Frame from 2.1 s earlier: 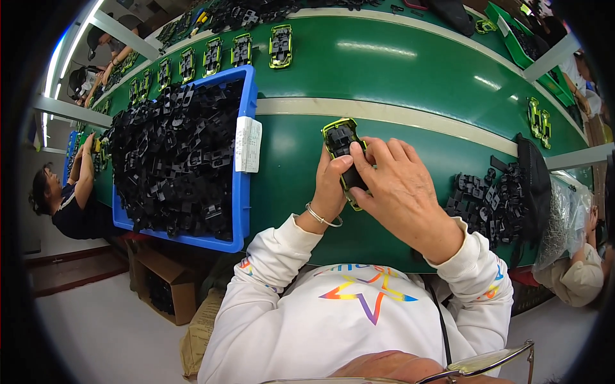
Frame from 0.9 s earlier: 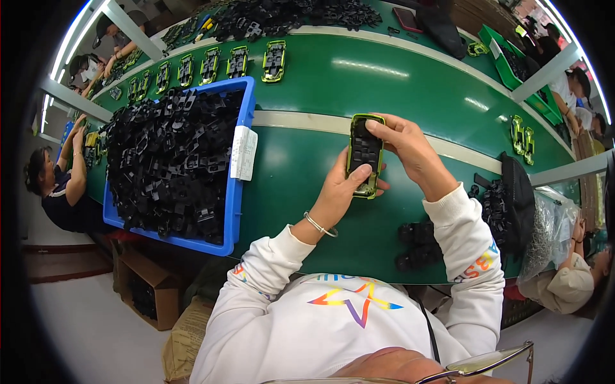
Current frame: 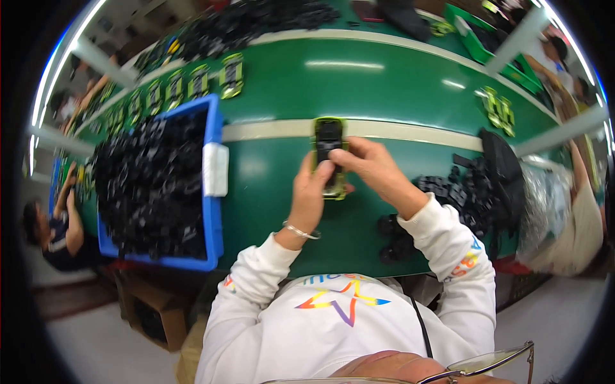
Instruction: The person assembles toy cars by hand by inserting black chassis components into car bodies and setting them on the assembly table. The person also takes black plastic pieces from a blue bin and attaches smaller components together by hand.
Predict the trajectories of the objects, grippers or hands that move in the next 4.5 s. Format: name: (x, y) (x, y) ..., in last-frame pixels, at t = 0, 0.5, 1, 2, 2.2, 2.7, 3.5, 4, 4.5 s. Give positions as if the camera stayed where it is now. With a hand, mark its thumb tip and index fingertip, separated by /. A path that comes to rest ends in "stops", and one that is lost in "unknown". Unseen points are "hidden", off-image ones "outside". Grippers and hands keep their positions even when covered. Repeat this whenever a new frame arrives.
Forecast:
lime green toy car body: (330, 156) (266, 76) (249, 72) (233, 80) stops
black toy car chassis: (330, 154) (264, 74) (249, 70) (234, 80) stops
lime green toy car body: (492, 106) (492, 106) (483, 99) (303, 177) (310, 173) (308, 167) (295, 170) stops
black toy car chassis: hidden (396, 223) (396, 223) (396, 223) (391, 223) (368, 177) (342, 161) (295, 166) (297, 167)
left hand: (324, 159)/(330, 154) (256, 78)/(253, 77) (248, 77)/(236, 73) (282, 163)/(300, 154) (290, 158)/(308, 150) (295, 154)/(312, 149) (270, 158)/(299, 140) (266, 165)/(294, 146) (273, 166)/(299, 146)
right hand: (331, 155)/(327, 152) (453, 105)/(457, 99) (480, 108)/(489, 109) (431, 218)/(426, 195) (405, 232)/(397, 209) (381, 185)/(377, 160) (353, 184)/(350, 151) (300, 182)/(303, 155) (306, 189)/(303, 163)

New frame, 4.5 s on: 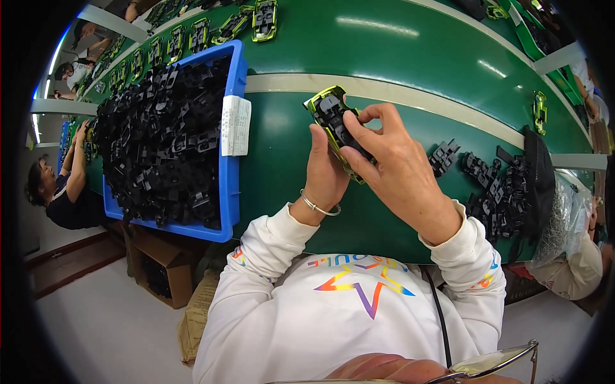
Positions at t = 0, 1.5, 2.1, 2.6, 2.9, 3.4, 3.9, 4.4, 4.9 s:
lime green toy car body: (340, 132) (383, 144) (401, 126) (322, 34) (288, 24) (264, 23) stops
black toy car chassis: (344, 128) (384, 137) (404, 124) (321, 27) (292, 18) (279, 19) (265, 20) stops
lime green toy car body: (540, 112) (540, 112) (540, 112) (540, 112) (540, 112) (533, 108) (396, 116) (348, 130) (348, 130)
black toy car chassis: (443, 157) (443, 157) (443, 157) (443, 157) (443, 157) (443, 157) (440, 160) (438, 162) (408, 137)
left hand: (314, 122)/(346, 101) (383, 139)/(386, 130) (404, 113)/(407, 117) (327, 28)/(317, 27) (286, 18)/(275, 21) (347, 31)/(337, 17) (359, 93)/(386, 96) (314, 106)/(353, 103) (315, 110)/(348, 103)
right hand: (351, 155)/(352, 123) (389, 107)/(382, 109) (417, 87)/(403, 98) (483, 117)/(470, 106) (517, 119)/(513, 111) (529, 110)/(537, 109) (413, 142)/(415, 105) (456, 172)/(444, 141) (420, 162)/(422, 123)

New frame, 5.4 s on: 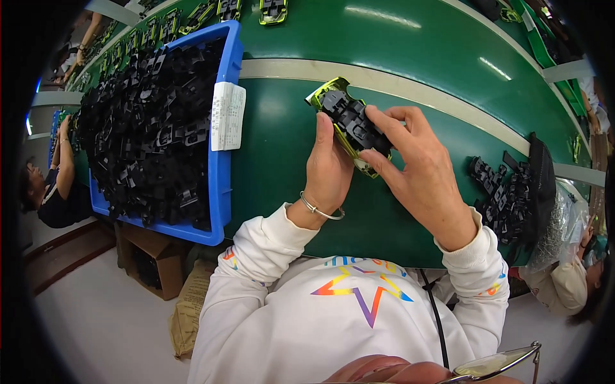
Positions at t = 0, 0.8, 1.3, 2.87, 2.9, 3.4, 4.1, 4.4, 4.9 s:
lime green toy car body: (344, 127) (358, 141) (359, 147) (383, 163) (383, 164) (393, 152) (332, 31) (303, 1) outside
black toy car chassis: (354, 123) (360, 138) (363, 144) (383, 153) (383, 154) (393, 145) (334, 25) outside outside
left hand: (314, 113)/(355, 101) (327, 122)/(371, 113) (334, 127)/(368, 121) (385, 158)/(391, 131) (385, 160)/(391, 133) (395, 145)/(395, 122) (326, 22)/(327, 22) outside outside
right hand: (367, 156)/(376, 114) (376, 174)/(376, 123) (380, 183)/(384, 133) (387, 123)/(381, 110) (385, 126)/(378, 113) (399, 121)/(390, 110) (456, 98)/(442, 84) (506, 149)/(493, 134) (536, 189)/(531, 175)

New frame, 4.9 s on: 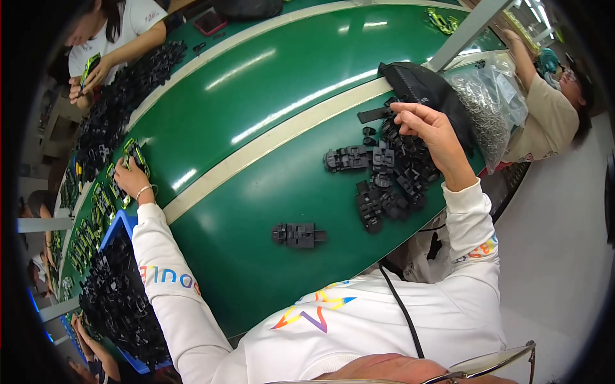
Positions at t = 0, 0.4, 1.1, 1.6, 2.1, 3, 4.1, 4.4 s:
lime green toy car body: (135, 158) (123, 174) stops
black toy car chassis: (135, 156) (130, 163) (120, 178) stops
black toy car chassis: (299, 235) (299, 235) (308, 228) (319, 203) stops
black plastic frame piece: hidden hidden hidden hidden hidden hidden (101, 265) (105, 291)
left hand: (130, 156)/(121, 159) (152, 148)/(142, 145) (312, 239)/(302, 211) (283, 251)/(267, 226) (262, 281)/(249, 272) (278, 283)/(273, 277) (113, 269)/(111, 268) (111, 292)/(114, 287)
right hand: (404, 115)/(392, 108) (389, 133)/(383, 122) (355, 162)/(351, 141) (417, 154)/(418, 132) (381, 191)/(385, 162) (418, 170)/(413, 160) (393, 142)/(390, 136) (373, 145)/(365, 137)

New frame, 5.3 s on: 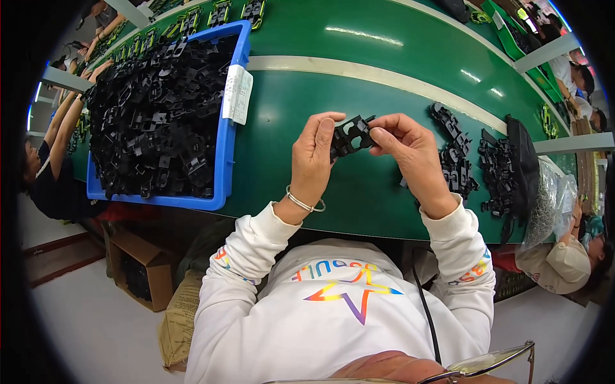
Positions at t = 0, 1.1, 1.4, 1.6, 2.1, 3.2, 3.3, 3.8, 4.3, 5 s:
black plastic frame piece: (350, 136) (351, 131) (349, 135) (349, 136) (358, 136) (417, 116) stops
small black plastic component: (370, 123) (361, 129) (360, 131) (361, 133) (367, 133) (421, 117) stops
small black plastic component: hidden hidden hidden hidden hidden hidden hidden (505, 176) (453, 152) (417, 172)
left hand: (332, 121)/(345, 120) (326, 126)/(335, 127) (341, 128)/(339, 121) (349, 123)/(339, 116) (366, 131)/(355, 124) (416, 96)/(402, 81) (401, 90)/(389, 74) (183, 122)/(178, 114) (208, 111)/(196, 84) (174, 98)/(168, 96)
right hand: (375, 131)/(370, 127) (358, 134)/(368, 115) (360, 138)/(365, 117) (361, 140)/(359, 120) (366, 142)/(367, 123) (476, 192)/(483, 181) (469, 184)/(475, 173) (495, 172)/(502, 177) (459, 154)/(463, 151) (427, 176)/(418, 166)

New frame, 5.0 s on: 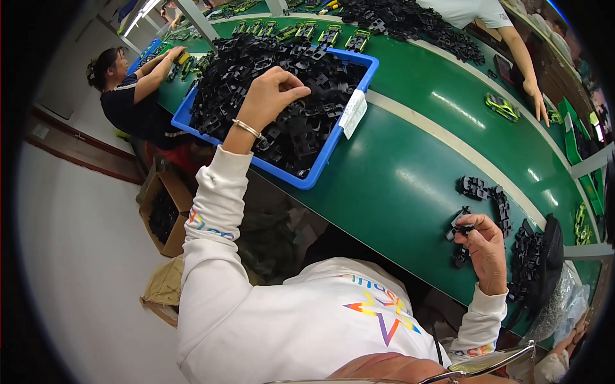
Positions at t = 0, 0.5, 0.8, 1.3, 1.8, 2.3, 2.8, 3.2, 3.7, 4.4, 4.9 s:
black plastic frame piece: hidden (400, 155) (429, 186) (430, 190) (436, 195) (437, 198) (433, 194) (431, 197) (428, 181) (447, 192) (447, 192)
small black plastic component: (463, 228) (440, 196) (444, 194) (437, 194) (443, 197) (442, 201) (439, 200) (437, 201) (432, 186) (449, 195) (449, 195)
small black plastic component: hidden hidden hidden hidden hidden hidden hidden hidden hidden (510, 281) (501, 225)
left hand: (306, 91)/(299, 87) (379, 143)/(393, 155) (421, 158)/(420, 179) (429, 163)/(424, 184) (437, 170)/(431, 188) (438, 167)/(433, 189) (440, 210)/(439, 176) (433, 208)/(437, 180) (433, 181)/(430, 165) (373, 149)/(369, 128) (315, 98)/(322, 87)
right hand: (469, 233)/(465, 224) (441, 206)/(446, 183) (442, 205)/(445, 184) (440, 207)/(444, 188) (443, 206)/(450, 193) (443, 199)/(447, 191) (449, 203)/(447, 195) (442, 201)/(443, 192) (514, 278)/(520, 271) (512, 277)/(515, 278) (506, 228)/(503, 216)

